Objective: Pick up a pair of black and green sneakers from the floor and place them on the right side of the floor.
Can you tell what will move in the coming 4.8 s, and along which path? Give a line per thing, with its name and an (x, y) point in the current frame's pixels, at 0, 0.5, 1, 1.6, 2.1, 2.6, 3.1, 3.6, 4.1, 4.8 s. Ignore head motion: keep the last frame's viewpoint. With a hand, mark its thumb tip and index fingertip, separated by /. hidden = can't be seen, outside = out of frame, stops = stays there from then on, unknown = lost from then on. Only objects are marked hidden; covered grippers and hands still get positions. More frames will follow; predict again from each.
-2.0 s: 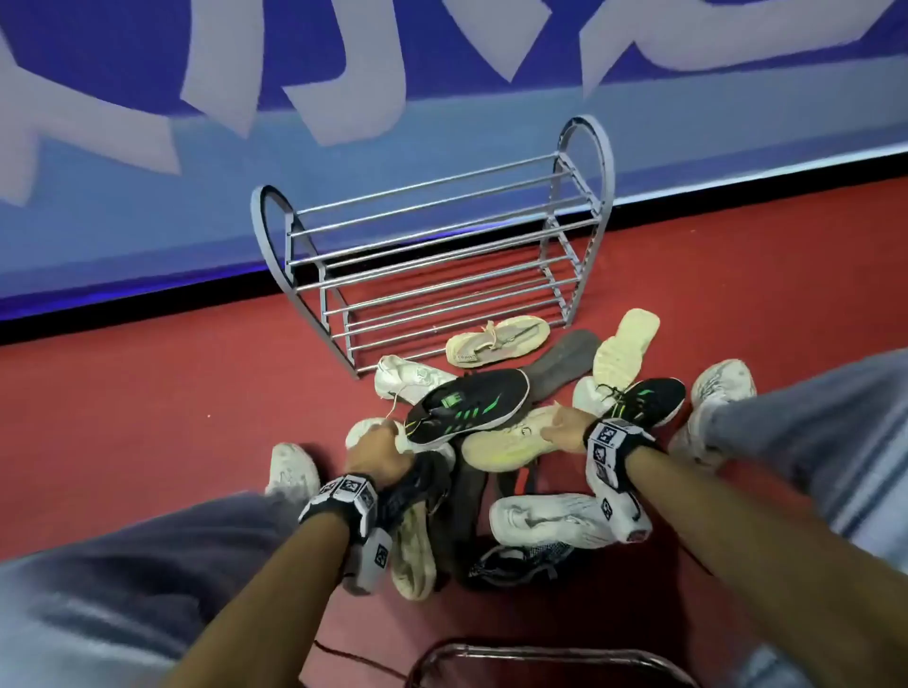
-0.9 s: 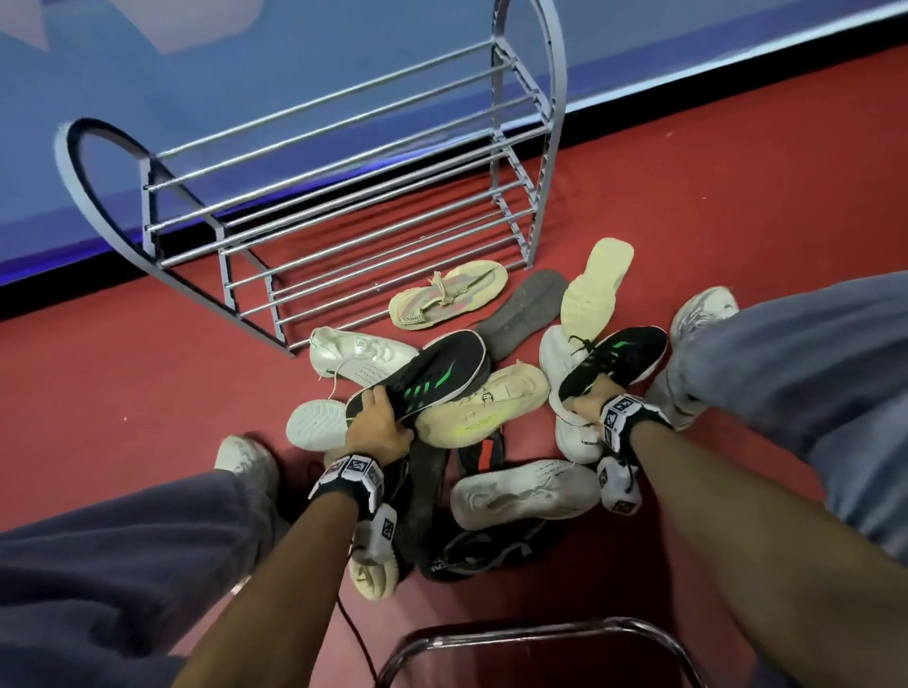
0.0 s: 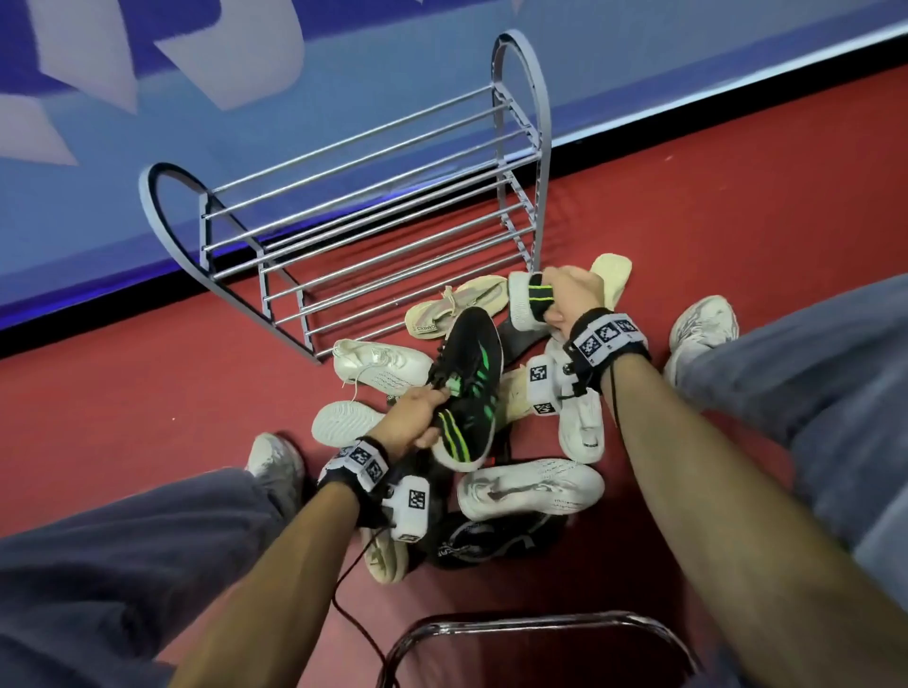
black and green sneaker: (468, 386) (430, 376) (430, 411) (433, 430) (439, 415) (441, 413) (441, 414) (453, 395) (578, 357) (673, 323)
black and green sneaker: (542, 299) (457, 415) (491, 418) (491, 399) (491, 399) (484, 389) (487, 388) (499, 370) (636, 342) (721, 300)
left hand: (447, 390)/(447, 413) (429, 397)/(452, 418) (444, 458)/(449, 460) (447, 484)/(447, 478) (448, 461)/(435, 443) (452, 460)/(434, 441) (455, 463)/(435, 441) (465, 442)/(445, 422) (580, 405)/(567, 381) (694, 353)/(668, 342)
right hand: (544, 280)/(549, 284) (437, 411)/(451, 405) (509, 448)/(525, 404) (492, 402)/(510, 387) (509, 416)/(508, 373) (462, 420)/(494, 430) (464, 426)/(494, 430) (482, 403)/(486, 397) (611, 373)/(613, 362) (711, 327)/(710, 325)

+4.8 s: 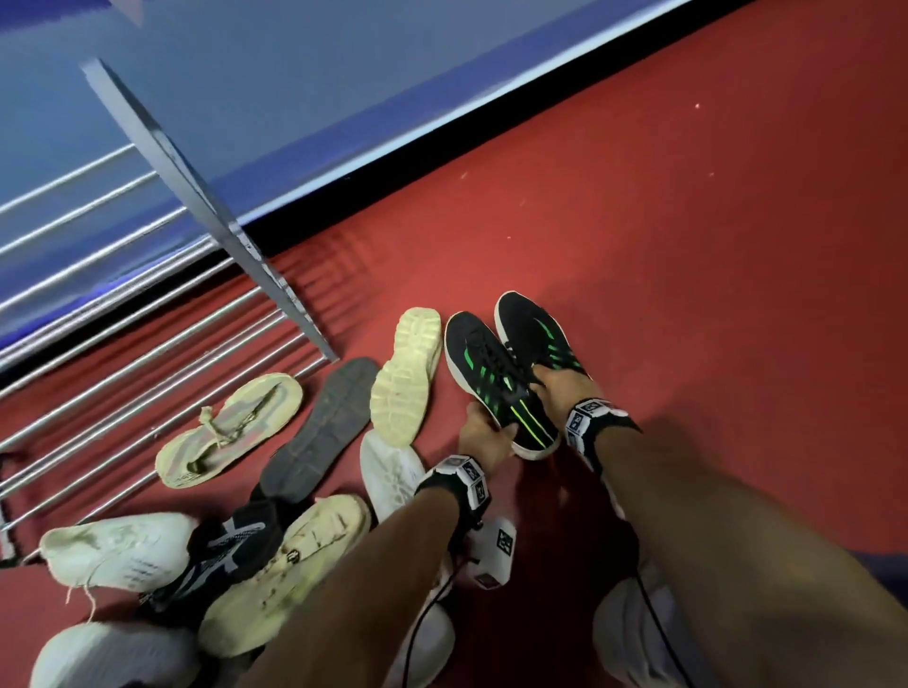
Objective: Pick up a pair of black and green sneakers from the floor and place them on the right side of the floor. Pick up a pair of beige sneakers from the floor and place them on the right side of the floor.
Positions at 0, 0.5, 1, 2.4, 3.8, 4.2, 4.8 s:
black and green sneaker: (498, 384) (504, 363) (505, 371) (525, 356) stops
black and green sneaker: (539, 348) (547, 329) (547, 334) (559, 325) stops
pale yellow sneaker: (284, 572) (284, 572) (284, 572) (284, 572) (307, 559) (276, 548) (349, 463)
left hand: (523, 424)/(497, 408) (510, 404)/(497, 392) (509, 421)/(503, 405) (470, 438)/(451, 422) (264, 617)/(228, 607) (207, 552)/(196, 534) (336, 481)/(321, 460)
right hand: (535, 385)/(535, 379) (539, 363)/(541, 358) (556, 373)/(579, 352) (479, 370)/(471, 321) (308, 505)/(286, 441) (323, 507)/(326, 438) (391, 414)/(441, 388)

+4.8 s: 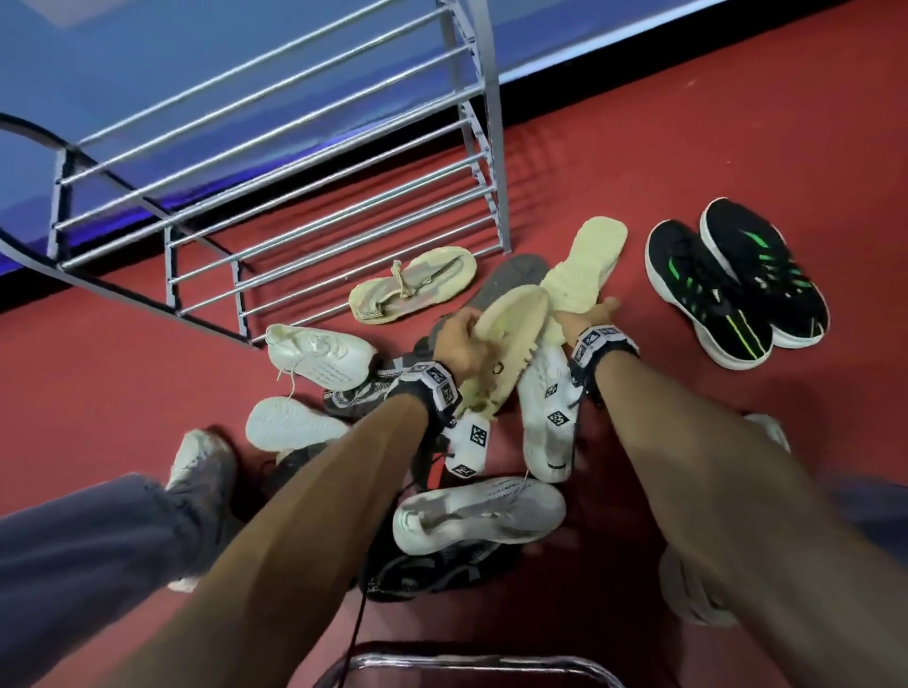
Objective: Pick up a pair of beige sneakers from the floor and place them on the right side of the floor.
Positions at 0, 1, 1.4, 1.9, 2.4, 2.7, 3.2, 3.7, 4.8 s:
beige sneaker with pink patches: (413, 285) (413, 285) (413, 285) (413, 285) (413, 285) (421, 279) (416, 290) (384, 306) (434, 345)
beige sneaker with pink patches: (583, 270) (478, 309) (471, 323) (453, 334) (478, 318) (475, 316) (478, 319) (475, 313) (486, 370)
pale yellow sneaker: (502, 345) (430, 364) (431, 380) (439, 376) stops
left hand: (499, 351)/(490, 329) (414, 393)/(415, 388) (439, 349)/(409, 291) (410, 358)/(409, 330) (369, 349)/(365, 318) (396, 320)/(375, 277) (382, 333)/(374, 313) (361, 318)/(352, 342) (440, 366)/(410, 360)
right hand: (553, 312)/(606, 303) (533, 334)/(527, 324) (517, 374)/(509, 322) (479, 377)/(479, 312) (479, 348)/(449, 318) (474, 349)/(442, 322) (482, 344)/(489, 292) (477, 301)/(498, 334) (457, 356)/(465, 339)

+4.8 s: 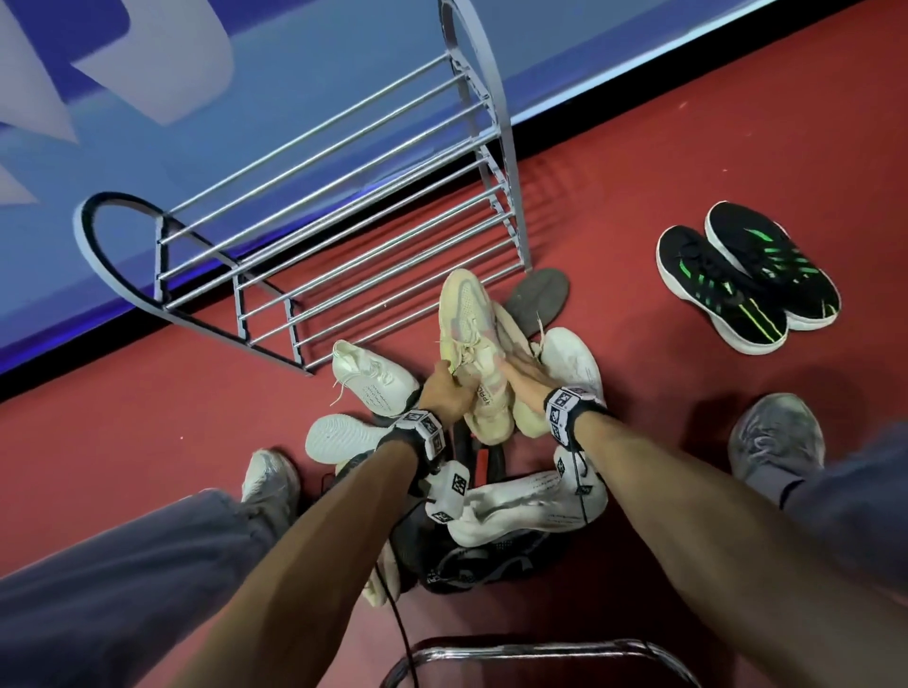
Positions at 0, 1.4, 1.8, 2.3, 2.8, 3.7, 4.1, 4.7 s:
beige sneaker with pink patches: (472, 352) (446, 386) (442, 374) (434, 370) (415, 232) (631, 46) (763, 164) (858, 425)
beige sneaker with pink patches: (521, 369) (488, 355) (481, 354) (472, 351) (502, 191) outside hidden outside
left hand: (480, 367)/(452, 367) (462, 419)/(452, 420) (448, 394)/(434, 405) (444, 391)/(430, 396) (446, 278)/(433, 278) (625, 184)/(632, 167) (764, 279)/(768, 229) (855, 489)/(846, 470)
right hand: (494, 356)/(500, 344) (478, 366)/(514, 338) (487, 357)/(516, 329) (481, 351)/(506, 323) (526, 221)/(553, 143) outside outside outside

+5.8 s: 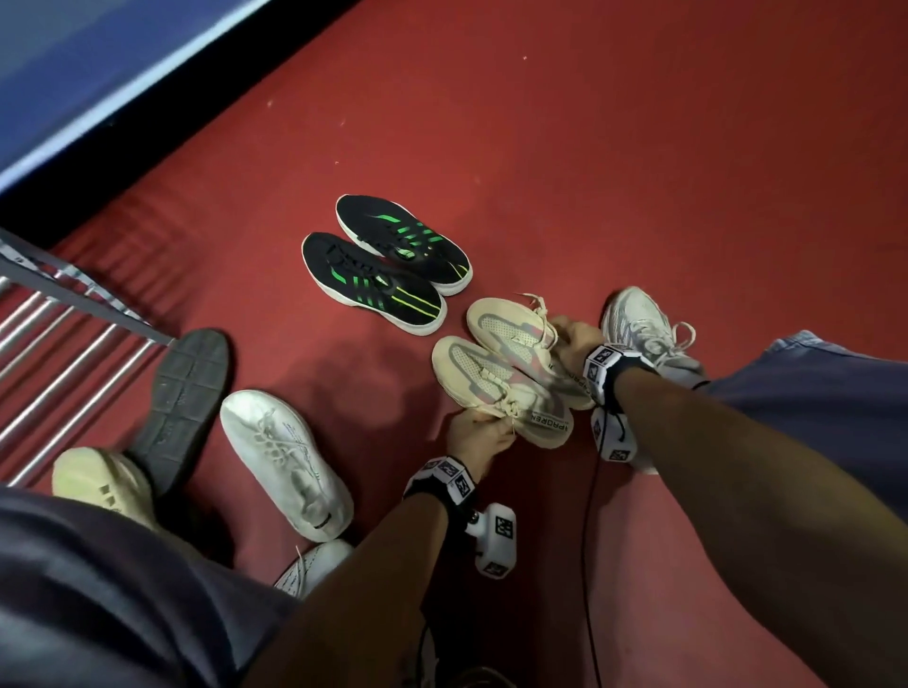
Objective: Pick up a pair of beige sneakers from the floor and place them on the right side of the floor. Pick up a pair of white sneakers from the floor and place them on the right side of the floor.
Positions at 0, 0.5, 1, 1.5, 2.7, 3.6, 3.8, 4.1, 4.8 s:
beige sneaker with pink patches: (501, 392) (507, 367) (470, 356) stops
beige sneaker with pink patches: (528, 348) (525, 317) (472, 333) stops
white sneaker: (287, 464) (287, 464) (287, 464) (287, 464) (287, 464) (283, 466) (294, 458) (245, 498) (256, 502)
left hand: (512, 425)/(509, 422) (520, 432)/(524, 400) (507, 429)/(502, 384) (388, 372)/(400, 331) outside/(4, 502) (236, 675)/(219, 623) (181, 677)/(187, 644) outside outside
right hand: (555, 345)/(544, 328) (541, 340)/(547, 298) (499, 343)/(503, 311) (455, 284)/(455, 265) (165, 455)/(181, 438) (287, 527)/(338, 474) (286, 520)/(336, 495) (236, 563)/(257, 547) (219, 587)/(272, 547)

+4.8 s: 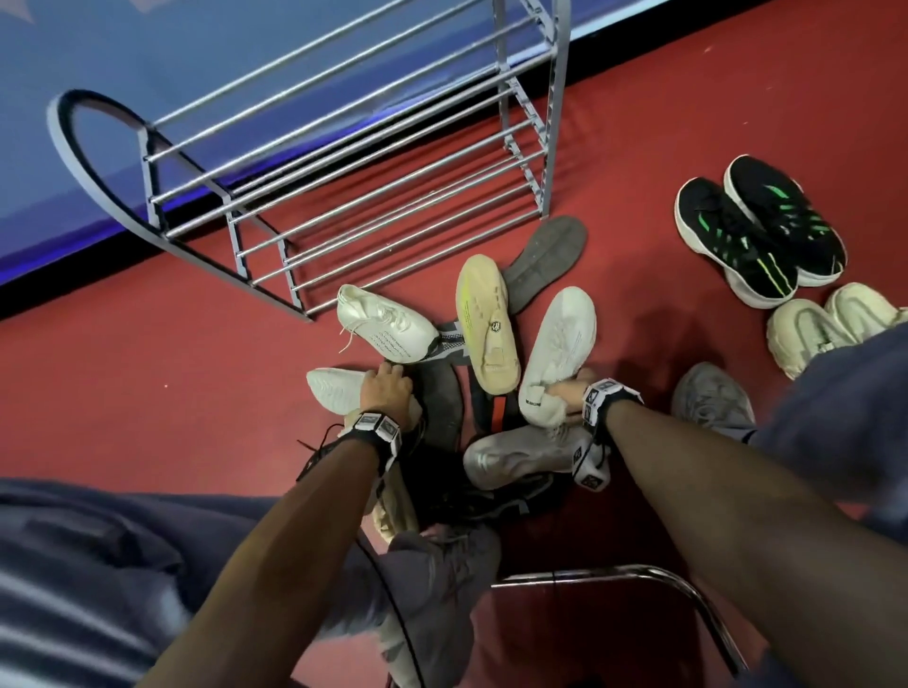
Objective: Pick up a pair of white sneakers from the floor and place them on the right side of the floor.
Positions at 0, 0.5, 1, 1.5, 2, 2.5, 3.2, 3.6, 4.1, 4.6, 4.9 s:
white sneaker: (558, 356) (563, 315) (538, 336) (527, 329) (504, 331) (505, 329) (584, 267) (722, 272) (675, 303) (666, 268) (662, 270)
white sneaker: (355, 393) (386, 334) (446, 365) (446, 360) (453, 349) (457, 346) (525, 277) (672, 270) (641, 296) (634, 273) (630, 272)
left hand: (411, 403)/(405, 383) (441, 353)/(439, 349) (442, 403)/(436, 393) (431, 389)/(428, 395) (449, 378)/(442, 387) (442, 357)/(441, 373) (504, 287)/(503, 307) (640, 289)/(634, 302) (605, 331)/(611, 336) (614, 312)/(614, 311) (616, 311)/(606, 307)
right hand: (528, 391)/(551, 391) (568, 366)/(571, 350) (556, 378)/(553, 362) (548, 372)/(543, 355) (522, 362)/(514, 347) (527, 361)/(521, 348) (599, 318)/(596, 285) (736, 307)/(729, 281) (681, 328)/(683, 315) (686, 294)/(681, 274) (684, 293)/(680, 274)

